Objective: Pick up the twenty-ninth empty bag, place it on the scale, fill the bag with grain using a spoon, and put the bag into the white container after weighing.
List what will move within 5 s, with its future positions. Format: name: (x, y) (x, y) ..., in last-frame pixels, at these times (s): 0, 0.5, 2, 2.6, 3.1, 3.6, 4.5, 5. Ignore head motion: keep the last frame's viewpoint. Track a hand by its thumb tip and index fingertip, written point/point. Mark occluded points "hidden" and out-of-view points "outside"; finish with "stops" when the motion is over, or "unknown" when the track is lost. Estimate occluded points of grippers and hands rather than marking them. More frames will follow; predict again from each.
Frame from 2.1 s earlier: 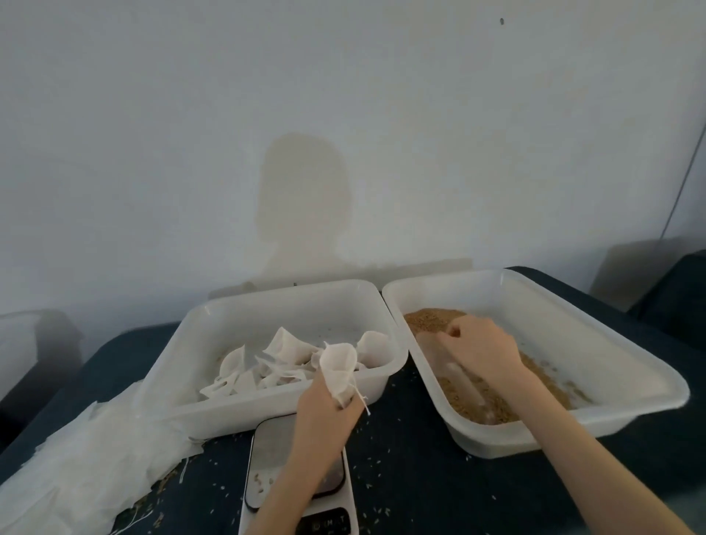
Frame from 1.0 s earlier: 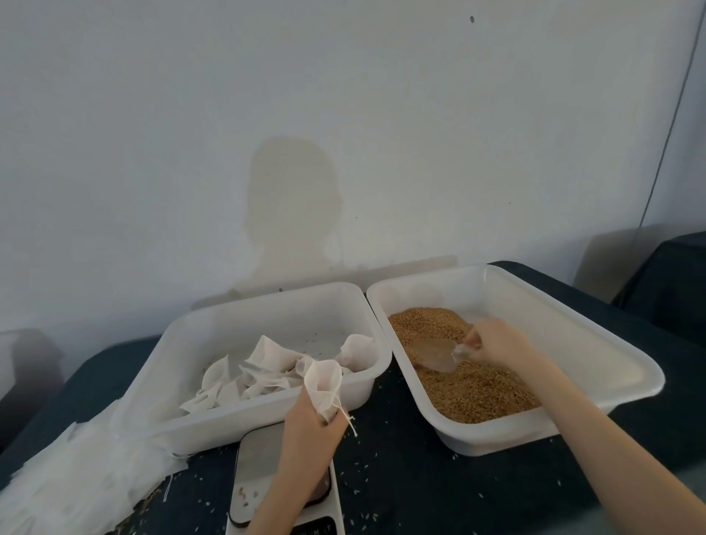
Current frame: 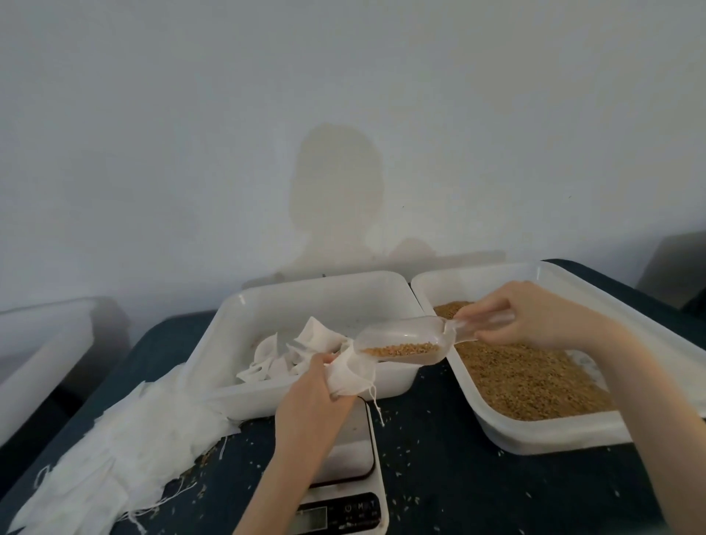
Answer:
clear plastic scoop: (425, 338) (421, 349) (463, 325) (471, 353) (482, 369) stops
white drawstring bag: (351, 372) (353, 374) (356, 398) (338, 416) (329, 420) (329, 420) (336, 419) (285, 333)
left hand: (356, 377)/(339, 356) (362, 381)/(339, 361) (368, 393)/(362, 388) (341, 407)/(342, 406) (271, 414)/(282, 415) (259, 424)/(271, 428) (335, 429)/(339, 401) (273, 316)/(281, 311)
right hand: (475, 336)/(451, 318) (468, 343)/(439, 327) (488, 344)/(483, 331) (483, 356)/(497, 366) (351, 388)/(360, 406) (366, 398)/(372, 417) (368, 398)/(369, 409) (368, 397)/(371, 415)

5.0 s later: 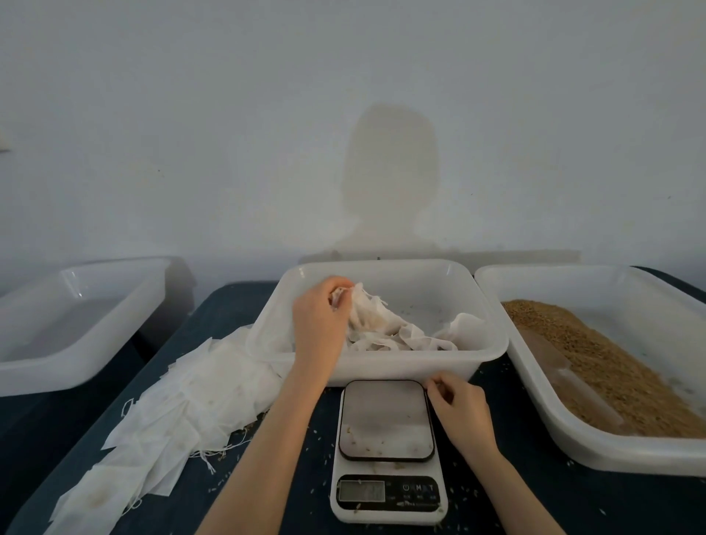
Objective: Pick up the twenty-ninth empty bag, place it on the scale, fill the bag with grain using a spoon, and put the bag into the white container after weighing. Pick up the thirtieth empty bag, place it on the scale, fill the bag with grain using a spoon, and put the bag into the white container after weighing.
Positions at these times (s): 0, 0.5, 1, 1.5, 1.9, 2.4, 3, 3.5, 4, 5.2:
clear plastic scoop: (557, 373) (557, 373) (557, 373) (557, 373) (557, 373) (557, 373) (557, 373) (557, 373) (557, 373) (553, 357)
white drawstring bag: (355, 308) (356, 342) stops
white drawstring bag: hidden hidden hidden (219, 349) (340, 340) (374, 347) (382, 370) (386, 365) (395, 384) (465, 370)
left hand: (344, 289)/(353, 286) (325, 323)/(332, 320) (232, 387)/(238, 393) (208, 345)/(214, 363) (329, 337)/(334, 330) (376, 343)/(372, 338) (372, 341)/(366, 364) (380, 342)/(370, 362) (405, 346)/(401, 334) (476, 381)/(458, 379)
right hand: (426, 383)/(429, 401) (426, 383)/(429, 400) (427, 383)/(427, 399) (421, 386)/(422, 401) (373, 363)/(363, 370) (372, 354)/(382, 376) (390, 366)/(399, 366) (385, 377)/(376, 389) (399, 368)/(408, 379) (568, 373)/(590, 382)

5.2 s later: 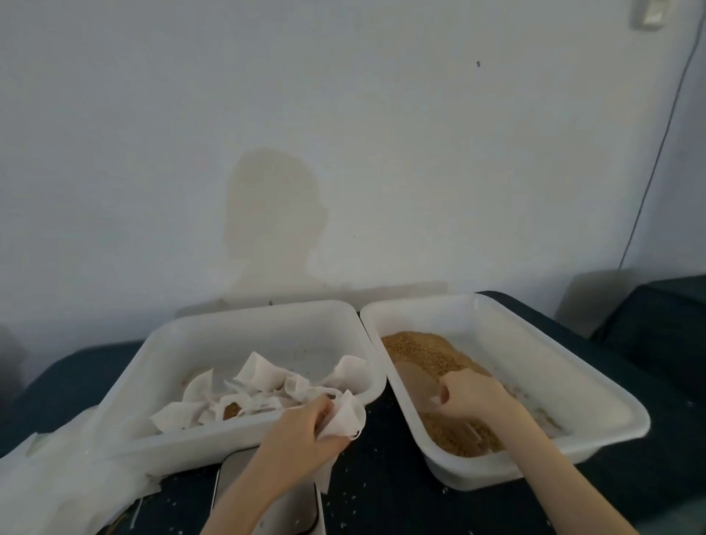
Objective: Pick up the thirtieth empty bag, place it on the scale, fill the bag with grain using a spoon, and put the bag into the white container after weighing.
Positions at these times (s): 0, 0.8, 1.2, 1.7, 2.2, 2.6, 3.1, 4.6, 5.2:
clear plastic scoop: (424, 388) (458, 385) (428, 379) (432, 362) (412, 344) (327, 371) (301, 415) (343, 368) (415, 408)
white drawstring bag: (342, 421) (347, 426) (342, 431) (336, 433) (320, 425) (255, 418) (252, 428) (287, 426) (271, 468)
left hand: (353, 431)/(336, 432) (353, 440)/(338, 437) (349, 439)/(333, 442) (342, 440)/(330, 442) (327, 431)/(324, 420) (267, 425)/(265, 405) (268, 441)/(263, 403) (286, 415)/(286, 410) (256, 483)/(270, 455)
right hand: (437, 401)/(453, 407) (468, 380)/(478, 372) (437, 381)/(447, 386) (449, 370)/(449, 372) (429, 360)/(428, 348) (379, 370)/(362, 357) (375, 386)/(343, 382) (399, 351)/(386, 337) (443, 404)/(459, 407)

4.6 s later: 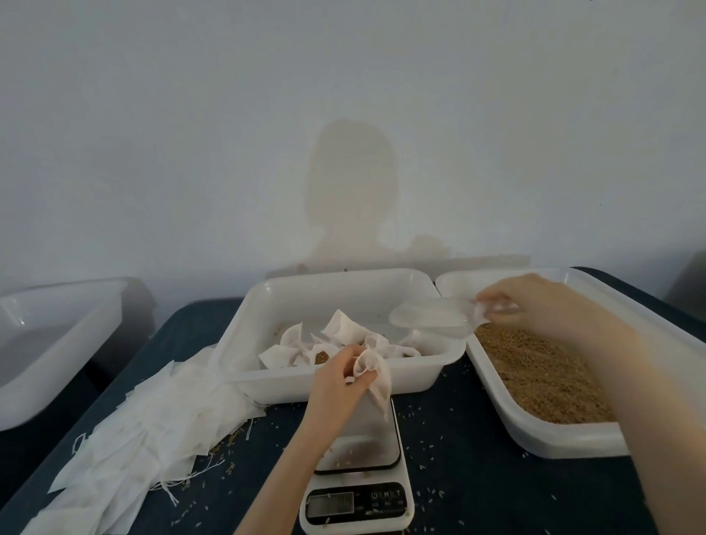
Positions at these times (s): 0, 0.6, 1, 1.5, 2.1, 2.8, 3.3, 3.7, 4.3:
clear plastic scoop: (447, 315) (505, 367) (503, 379) (503, 379) (503, 379) (513, 368) (517, 363) (556, 365) (551, 355)
white drawstring bag: (373, 375) (358, 409) (345, 418) (345, 418) (325, 423) (392, 359) (415, 369) (400, 369) (401, 374)
left hand: (372, 365)/(372, 361) (346, 419)/(358, 398) (295, 407)/(308, 401) (273, 414)/(286, 409) (281, 416)/(291, 411) (404, 377)/(397, 349) (420, 392)/(420, 357) (407, 390)/(400, 342) (406, 396)/(399, 347)
right hand: (485, 316)/(470, 302) (525, 375)/(545, 379) (495, 336)/(503, 345) (380, 360)/(383, 365) (324, 411)/(334, 411) (419, 312)/(427, 340) (530, 379)/(556, 389) (611, 357)/(607, 358) (609, 369)/(597, 366)

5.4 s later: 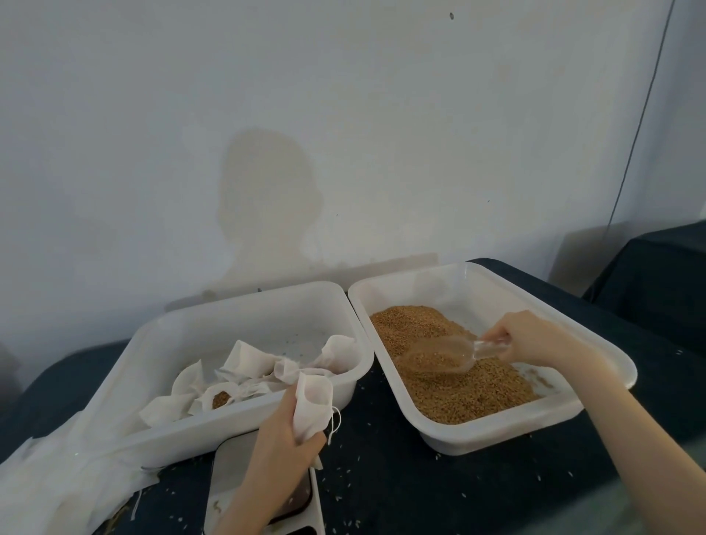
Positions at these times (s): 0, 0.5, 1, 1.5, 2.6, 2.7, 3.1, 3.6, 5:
clear plastic scoop: (450, 354) (441, 341) (376, 370) (352, 375) (347, 338) (378, 312) (411, 355) (417, 377) (417, 377)
white drawstring bag: (313, 405) (310, 405) (300, 404) (302, 409) (298, 428) (296, 433) (295, 437) (272, 455) (272, 455)
left hand: (319, 429)/(310, 380) (316, 433)/(317, 395) (309, 426)/(301, 381) (326, 418)/(305, 383) (298, 406)/(298, 414) (289, 416)/(299, 417) (292, 486)/(296, 442) (225, 450)/(234, 439) (175, 470)/(192, 470)
right hand: (502, 354)/(480, 341) (491, 357)/(467, 340) (435, 362)/(397, 352) (407, 362)/(370, 353) (409, 310)/(378, 309) (428, 316)/(414, 312) (436, 365)/(445, 376) (323, 391)/(333, 415) (323, 426)/(324, 446)

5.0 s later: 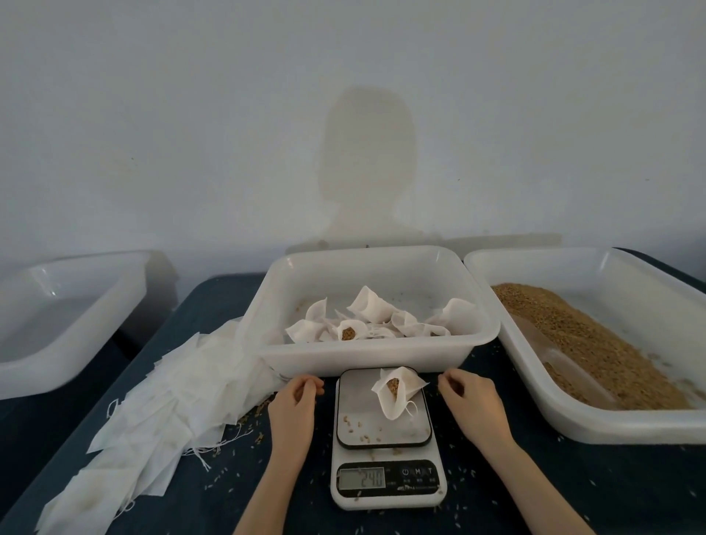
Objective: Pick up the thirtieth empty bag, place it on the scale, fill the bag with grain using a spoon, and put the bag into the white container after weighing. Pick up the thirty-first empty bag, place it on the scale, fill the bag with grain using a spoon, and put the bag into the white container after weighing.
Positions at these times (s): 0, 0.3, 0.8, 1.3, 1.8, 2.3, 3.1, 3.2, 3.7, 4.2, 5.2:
white drawstring bag: (398, 392) (398, 392) (387, 382) (391, 325) stops
white drawstring bag: hidden hidden hidden hidden hidden (226, 376) (307, 374) (310, 375) (355, 381) (368, 395) (383, 377)
left hand: (309, 382)/(323, 385) (310, 382)/(323, 385) (313, 383)/(327, 387) (315, 385)/(328, 390) (242, 380)/(226, 356) (217, 376)/(225, 382) (297, 360)/(300, 356) (307, 358)/(303, 353) (349, 374)/(355, 371) (358, 365)/(362, 372) (407, 366)/(396, 353)
right hand: (438, 379)/(438, 397) (429, 380)/(424, 371) (384, 361)/(378, 362) (403, 316)/(387, 318) (397, 321)/(378, 322) (347, 383)/(332, 395) (307, 401)/(305, 388) (322, 393)/(314, 389) (337, 385)/(344, 409) (384, 382)/(389, 403) (384, 371)/(400, 381)

